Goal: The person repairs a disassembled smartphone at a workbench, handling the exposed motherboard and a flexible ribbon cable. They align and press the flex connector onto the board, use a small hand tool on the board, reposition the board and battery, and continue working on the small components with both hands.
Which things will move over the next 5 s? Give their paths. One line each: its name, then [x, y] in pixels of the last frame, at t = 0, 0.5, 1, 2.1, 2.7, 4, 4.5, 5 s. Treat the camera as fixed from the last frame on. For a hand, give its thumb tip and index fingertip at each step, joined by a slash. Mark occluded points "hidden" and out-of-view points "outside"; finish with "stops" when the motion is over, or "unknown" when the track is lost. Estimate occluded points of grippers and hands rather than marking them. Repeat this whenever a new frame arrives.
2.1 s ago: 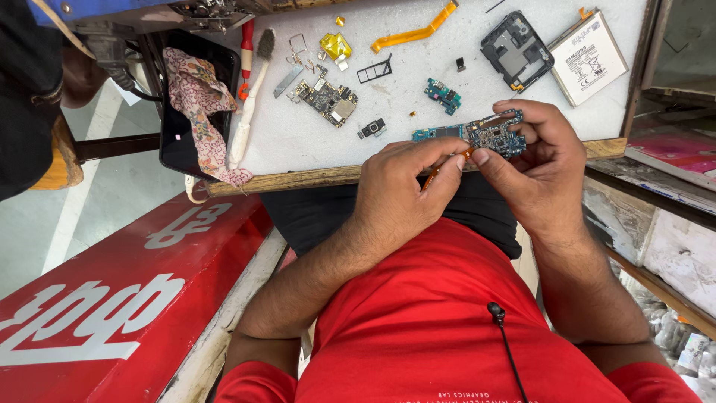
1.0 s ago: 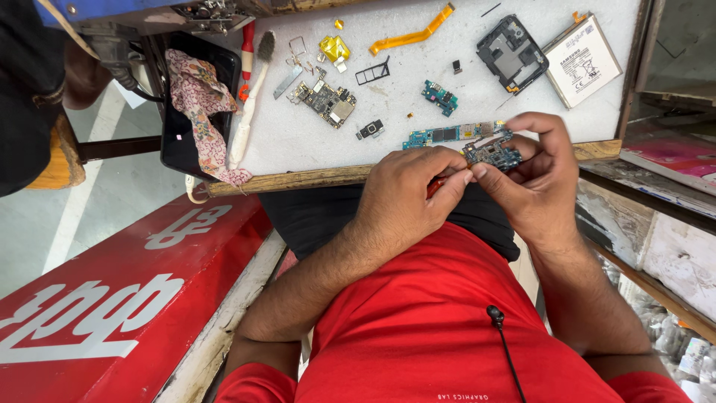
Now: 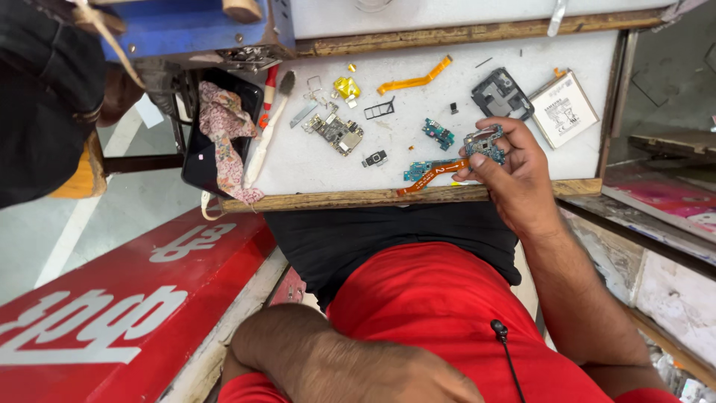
blue phone motherboard: [483, 147] [482, 154] [477, 154] [477, 158] [476, 163] [480, 164] [470, 166] [466, 166]
orange flex cable marked 2: [430, 177] [422, 179] [418, 174] [443, 177] [448, 180] [455, 181] [448, 179] [442, 180]
orange flex cable marked 1: [416, 81] [440, 65] [421, 129] [449, 163] [449, 167] [454, 163] [444, 164] [421, 186]
right hand: [475, 157]/[481, 126] [477, 153]/[478, 140] [484, 153]/[477, 120] [466, 164]/[469, 134] [463, 168]/[471, 141] [467, 166]/[474, 144] [470, 167]/[475, 130] [467, 167]/[478, 130]

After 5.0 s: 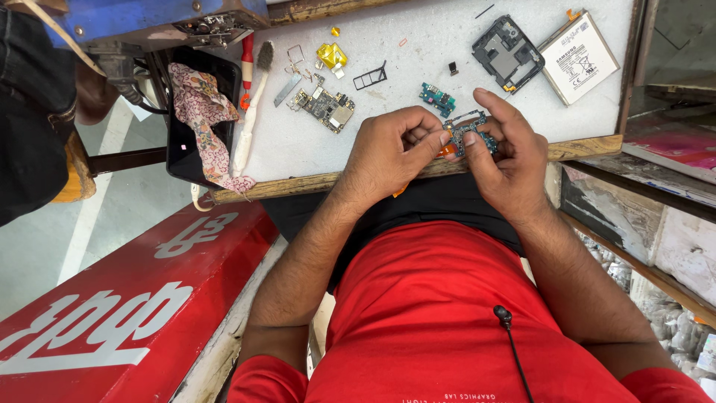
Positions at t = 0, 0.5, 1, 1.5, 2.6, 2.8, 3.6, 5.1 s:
right hand: [471, 134]/[482, 92] [468, 135]/[485, 87] [469, 136]/[485, 89] [470, 136]/[485, 91] [469, 138]/[484, 94] [471, 137]/[484, 94] [469, 141]/[482, 107] [467, 141]/[485, 121]

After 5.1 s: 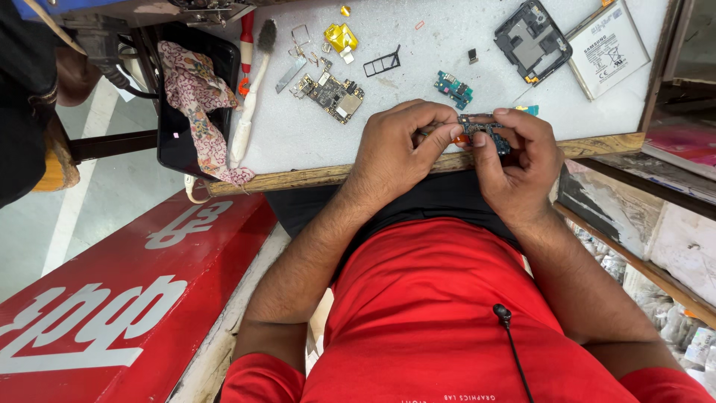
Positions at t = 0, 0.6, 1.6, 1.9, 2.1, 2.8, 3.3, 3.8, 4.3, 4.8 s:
blue phone motherboard: [483, 133] [485, 132] [603, 82] [592, 77] [580, 81] [559, 91] [565, 90] [547, 91] stops
orange flex cable marked 2: [460, 141] [463, 145] [528, 129] [520, 122] [515, 123] [497, 124] [504, 118] [491, 140] [473, 148] hidden
orange flex cable marked 1: hidden [433, 139] [541, 97] [530, 99] [553, 88] [497, 107] [507, 101] [508, 108] [526, 97] [505, 94]
long narrow blue circuit board: [509, 114] hidden [472, 123] [476, 120] [451, 111] [325, 141] [308, 142] stops
small teal charging board: [454, 90] [454, 90] [454, 90] [454, 90] [454, 90] [454, 90] [462, 94] [441, 106] [428, 124] [428, 122]
left hand: [457, 129]/[453, 121] [459, 130]/[453, 120] [438, 150]/[433, 113] [443, 146]/[446, 120] [404, 135]/[401, 122] [282, 137]/[282, 130] [433, 101]/[454, 71] [435, 112]/[434, 106] [422, 134]/[424, 94] [424, 136]/[430, 93]
right hand: [481, 134]/[502, 114] [488, 138]/[502, 112] [618, 93]/[621, 69] [611, 87]/[616, 58] [606, 92]/[609, 60] [577, 96]/[585, 57] [580, 89]/[603, 52] [500, 148]/[495, 135] [483, 149]/[482, 139] [450, 144]/[448, 131]

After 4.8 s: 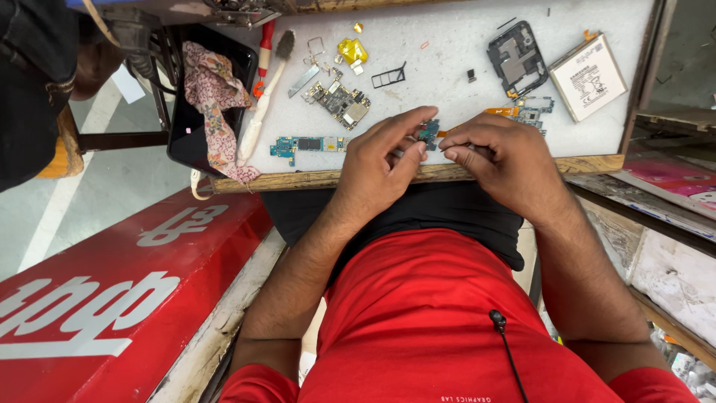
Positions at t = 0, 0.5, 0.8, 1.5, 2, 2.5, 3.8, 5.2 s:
small teal charging board: [427, 133] [436, 134] [442, 140] [444, 143] [446, 144] [445, 144] [446, 146] [451, 150]
left hand: [423, 147]/[431, 107] [432, 153]/[441, 109] [435, 159]/[449, 116] [438, 162]/[453, 119] [438, 164]/[453, 121] [436, 163]/[451, 122] [438, 164]/[453, 125] [440, 166]/[457, 132]
right hand: [447, 156]/[445, 143] [448, 158]/[448, 130] [444, 159]/[450, 140] [447, 159]/[453, 147] [446, 160]/[451, 148] [445, 162]/[451, 151] [447, 163]/[453, 150] [450, 165]/[459, 156]

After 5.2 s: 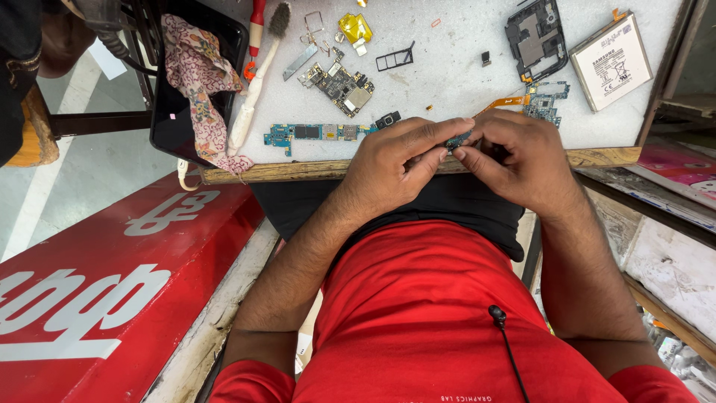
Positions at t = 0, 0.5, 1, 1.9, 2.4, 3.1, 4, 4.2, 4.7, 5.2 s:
orange flex cable marked 1: [499, 103] [496, 104] [495, 103] [492, 103] [491, 104] [489, 110] [470, 110] [469, 109] [464, 112] [463, 112]
small teal charging board: [459, 140] [459, 141] [458, 145] [459, 145] [460, 145] [456, 141] [453, 143] [453, 144] [455, 152] [465, 157]
left hand: [447, 156]/[467, 122] [447, 155]/[467, 118] [450, 157]/[473, 124] [451, 160]/[474, 125] [451, 160]/[474, 126] [446, 158]/[467, 120] [444, 168]/[467, 117] [445, 167]/[467, 117] [453, 173]/[476, 123] [459, 175]/[479, 131]

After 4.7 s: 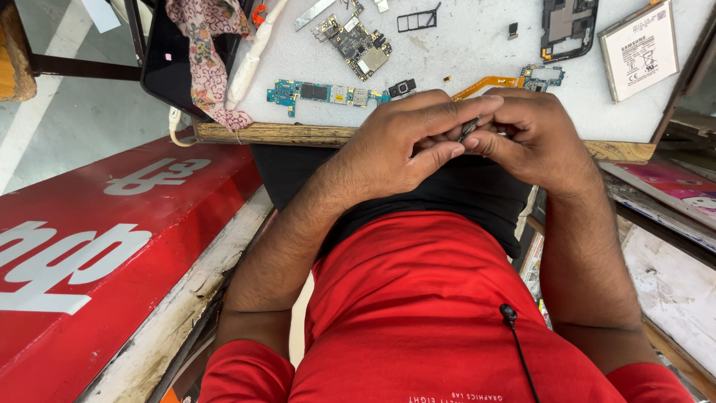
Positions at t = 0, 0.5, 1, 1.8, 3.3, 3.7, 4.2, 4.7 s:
blue phone motherboard: [541, 78] [541, 78] [541, 78] [544, 98] [540, 93] [540, 93] [530, 101] [533, 102]
small teal charging board: [469, 129] [478, 135] [482, 94] [419, 109] hidden hidden hidden hidden
Samsung phone battery: [639, 50] [639, 50] [639, 50] [639, 50] [641, 86] [463, 98] [460, 109] [462, 109]
small black camera module: [402, 88] [402, 88] [402, 88] [400, 87] [456, 21] stops
left hand: [463, 153]/[496, 97] [470, 154]/[500, 105] [468, 114]/[466, 94] [395, 103]/[391, 75] [455, 125]/[456, 108] [451, 120]/[456, 94] [452, 107]/[464, 74] [455, 106]/[465, 73]
right hand: [464, 141]/[467, 133] [471, 144]/[474, 133] [507, 106]/[498, 98] [525, 117]/[546, 83] [644, 93]/[662, 77] [532, 135]/[542, 116] [508, 133]/[547, 78] [509, 130]/[547, 66]

